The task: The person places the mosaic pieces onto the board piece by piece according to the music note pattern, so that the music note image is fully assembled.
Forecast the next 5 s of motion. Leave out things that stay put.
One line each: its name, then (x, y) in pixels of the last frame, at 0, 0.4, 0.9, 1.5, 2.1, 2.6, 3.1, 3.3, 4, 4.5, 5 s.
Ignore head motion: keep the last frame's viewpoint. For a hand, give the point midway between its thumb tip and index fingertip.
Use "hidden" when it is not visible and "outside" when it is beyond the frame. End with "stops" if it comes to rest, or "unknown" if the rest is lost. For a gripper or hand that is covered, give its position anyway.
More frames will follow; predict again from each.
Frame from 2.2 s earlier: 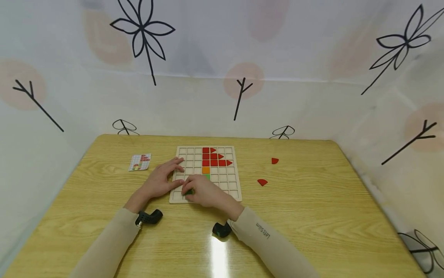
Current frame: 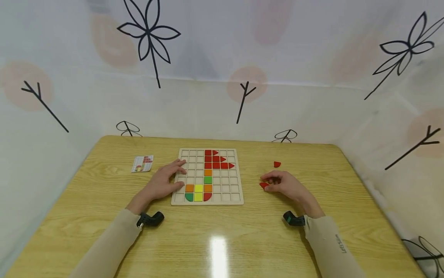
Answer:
red quarter-circle tile: (264, 185) (265, 184) (264, 185) (246, 179) (218, 176) (201, 177) (199, 179) stops
right hand: (270, 185) (269, 186) (268, 186) (252, 177) (222, 174) (206, 177) (203, 181) (203, 180) (204, 181) (204, 180) (210, 175)

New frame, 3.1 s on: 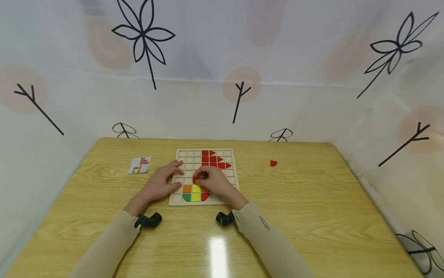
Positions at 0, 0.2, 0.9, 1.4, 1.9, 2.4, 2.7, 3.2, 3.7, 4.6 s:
red quarter-circle tile: (273, 163) (273, 163) (273, 163) (273, 163) (273, 163) (273, 163) (273, 163) (273, 163) (270, 162) (256, 160)
right hand: (200, 180) (201, 180) (201, 181) (202, 179) (207, 174) (256, 160) (280, 159) (282, 163) (278, 161) (262, 160)

